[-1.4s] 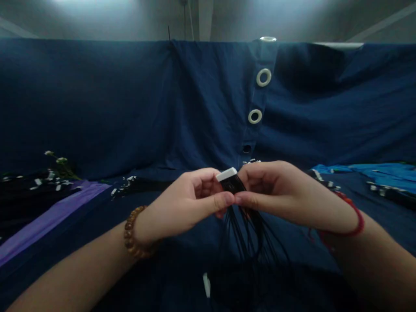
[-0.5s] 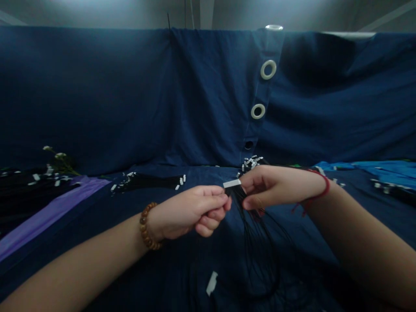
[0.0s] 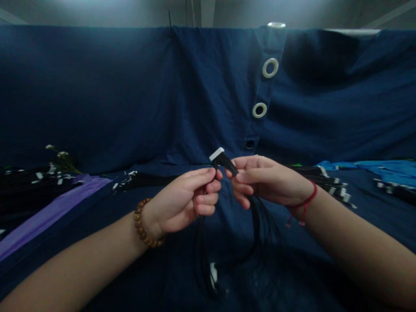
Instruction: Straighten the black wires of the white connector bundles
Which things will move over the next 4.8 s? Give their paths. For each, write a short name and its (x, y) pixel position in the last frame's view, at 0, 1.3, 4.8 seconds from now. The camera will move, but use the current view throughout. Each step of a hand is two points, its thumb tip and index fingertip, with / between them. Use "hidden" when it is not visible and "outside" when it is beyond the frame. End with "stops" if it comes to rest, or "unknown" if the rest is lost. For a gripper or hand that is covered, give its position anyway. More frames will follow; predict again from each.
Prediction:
black wire harness with white connectors: (252, 208) (258, 198) (232, 257)
left hand: (216, 172)/(223, 178) (211, 184)/(224, 190) unknown
right hand: (234, 179)/(229, 178) (245, 167)/(244, 167) unknown

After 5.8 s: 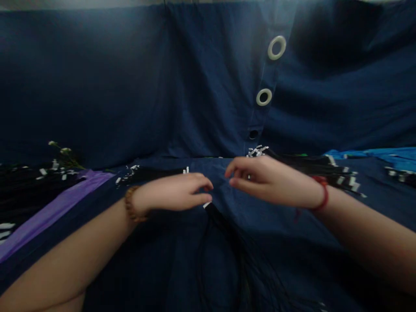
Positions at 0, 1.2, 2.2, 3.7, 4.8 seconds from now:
black wire harness with white connectors: (235, 244) (241, 224) (239, 217) (215, 192) (272, 165)
left hand: (213, 192)/(215, 187) (231, 189)/(235, 190) (228, 178)/(224, 180) (207, 158)/(215, 151) (211, 197)/(206, 206)
right hand: (233, 190)/(230, 185) (230, 202)/(236, 193) (234, 187)/(237, 187) (229, 174)/(222, 172) (271, 145)/(270, 133)

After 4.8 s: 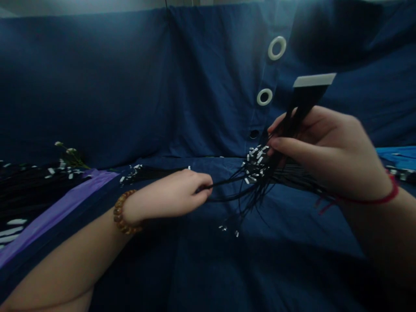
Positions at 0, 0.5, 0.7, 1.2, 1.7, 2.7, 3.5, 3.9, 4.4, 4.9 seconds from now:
black wire harness with white connectors: (272, 163) (252, 184) (244, 193) (252, 215) (237, 199) (225, 197) (231, 197) (239, 186) (242, 177) (236, 174)
left hand: (213, 192)/(208, 201) (182, 141)/(179, 154) (170, 128)/(166, 143) (223, 190)/(220, 180) (236, 184)/(233, 187) (229, 175)/(226, 176) (224, 176)/(229, 168) (229, 190)/(231, 188) (238, 202)/(240, 202) (223, 169)/(217, 179)
right hand: (269, 142)/(268, 131) (249, 182)/(242, 177) (246, 193)/(240, 192) (243, 203)/(251, 209) (235, 187)/(236, 180) (239, 155)/(226, 160) (236, 164)/(238, 167) (248, 151)/(246, 151) (245, 162)/(241, 142) (248, 153)/(255, 146)

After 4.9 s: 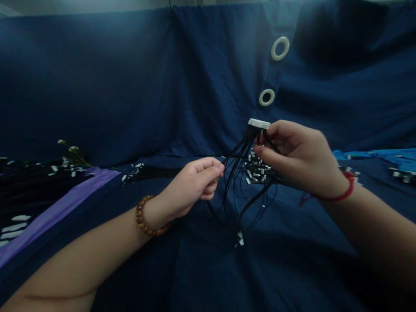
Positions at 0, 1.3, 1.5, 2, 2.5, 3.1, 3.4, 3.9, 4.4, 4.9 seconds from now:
black wire harness with white connectors: (239, 173) (237, 183) (238, 182) (241, 183) (243, 177) (254, 165) (271, 178) (243, 199) (228, 205) (219, 156)
left hand: (226, 168)/(221, 178) (221, 181)/(235, 190) (234, 185)/(231, 178) (217, 157)/(215, 167) (244, 214)/(251, 205) (219, 248)/(232, 238) outside/(236, 266) (239, 195)/(236, 204) (244, 188)/(244, 189) (216, 157)/(213, 163)
right hand: (252, 153)/(259, 146) (242, 171)/(240, 168) (239, 178)/(239, 172) (246, 168)/(249, 167) (248, 161)/(248, 162) (271, 135)/(267, 143) (274, 131)/(273, 146) (238, 169)/(239, 179) (230, 178)/(235, 175) (258, 152)/(256, 169)

